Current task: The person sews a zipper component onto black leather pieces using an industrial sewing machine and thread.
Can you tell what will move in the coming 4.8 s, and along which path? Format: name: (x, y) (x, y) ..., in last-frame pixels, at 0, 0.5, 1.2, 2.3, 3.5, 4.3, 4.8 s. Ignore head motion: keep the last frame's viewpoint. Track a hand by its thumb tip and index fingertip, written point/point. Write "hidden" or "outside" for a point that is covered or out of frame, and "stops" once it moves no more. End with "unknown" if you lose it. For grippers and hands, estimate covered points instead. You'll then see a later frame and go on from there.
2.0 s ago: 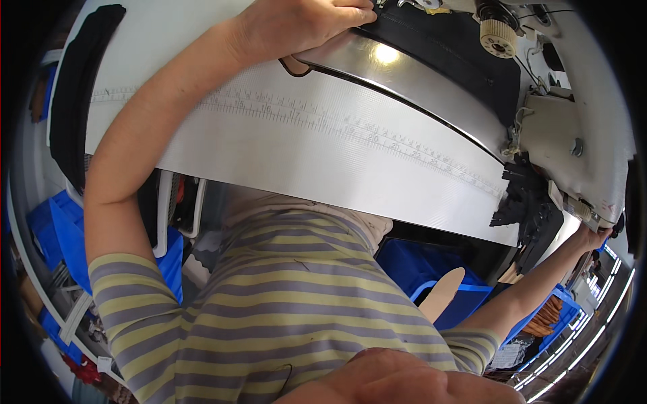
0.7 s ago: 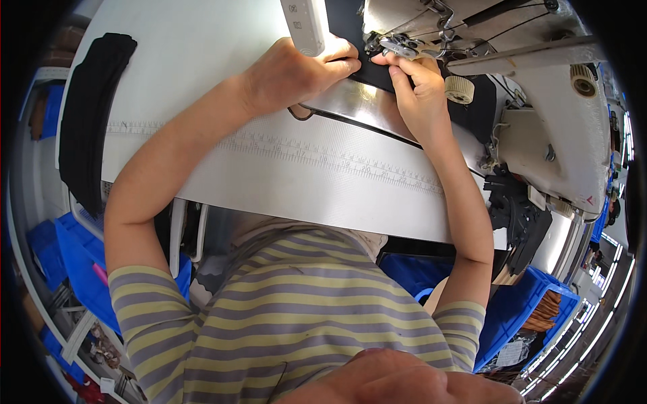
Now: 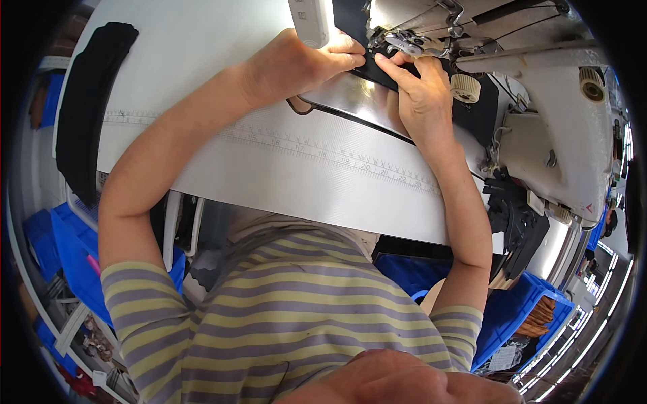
black leather panel with zipper: (409, 77) (409, 70) (416, 70) (392, 140) (387, 138) stops
left hand: (332, 69)/(354, 60) (345, 60)/(361, 53) (345, 55)/(358, 49) (358, 99)/(364, 67) (359, 99)/(372, 66) stops
right hand: (392, 82)/(378, 62) (394, 77)/(381, 57) (400, 74)/(382, 52) (458, 191)/(471, 174) (597, 216)/(594, 206) (592, 227)/(594, 213) (604, 215)/(600, 207)

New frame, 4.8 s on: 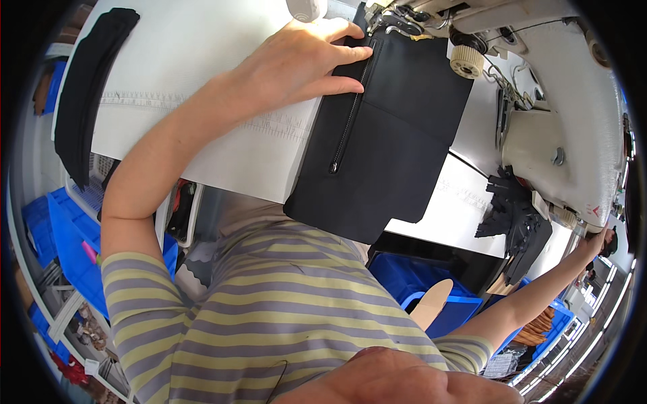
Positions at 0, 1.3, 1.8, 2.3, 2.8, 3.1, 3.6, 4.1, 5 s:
black leather panel with zipper: (382, 126) (380, 131) (377, 132) (381, 129) (394, 112) (396, 111) (389, 128) stops
metal swing-away seam guide with yellow tape: (404, 25) (404, 25) (406, 27) (412, 41) stops
left hand: (354, 86)/(369, 51) (354, 88)/(371, 55) (357, 82)/(371, 52) (354, 82)/(371, 49) (320, 195)/(335, 165) (354, 152)/(337, 136) (316, 193)/(340, 160) (308, 217)/(332, 168) (346, 90)/(358, 68)
right hand: (607, 223)/(603, 215) (380, 87)/(386, 56) (390, 76)/(395, 39) (386, 102)/(399, 72) (398, 199)/(402, 191) (348, 237)/(364, 206) (350, 252)/(362, 227) (375, 130)/(372, 95) (357, 193)/(339, 165)

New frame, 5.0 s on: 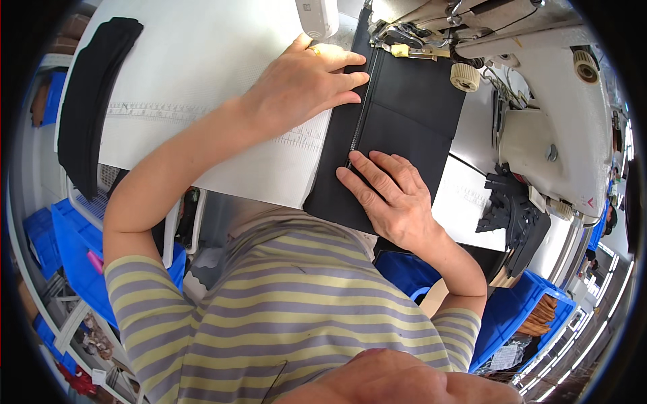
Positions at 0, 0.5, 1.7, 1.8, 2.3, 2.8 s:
black leather panel with zipper: (389, 129) (388, 123) (389, 96) (389, 91) (393, 78) (396, 81)
left hand: (350, 98)/(361, 77) (353, 92)/(362, 72) (349, 91)/(366, 67) (347, 89)/(366, 66) (351, 97)/(363, 67) (358, 92)/(366, 63)
right hand: (363, 195)/(346, 170) (361, 188)/(344, 163) (369, 140)/(356, 112) (370, 138)/(358, 107) (378, 119)/(371, 85) (422, 83)/(416, 72)

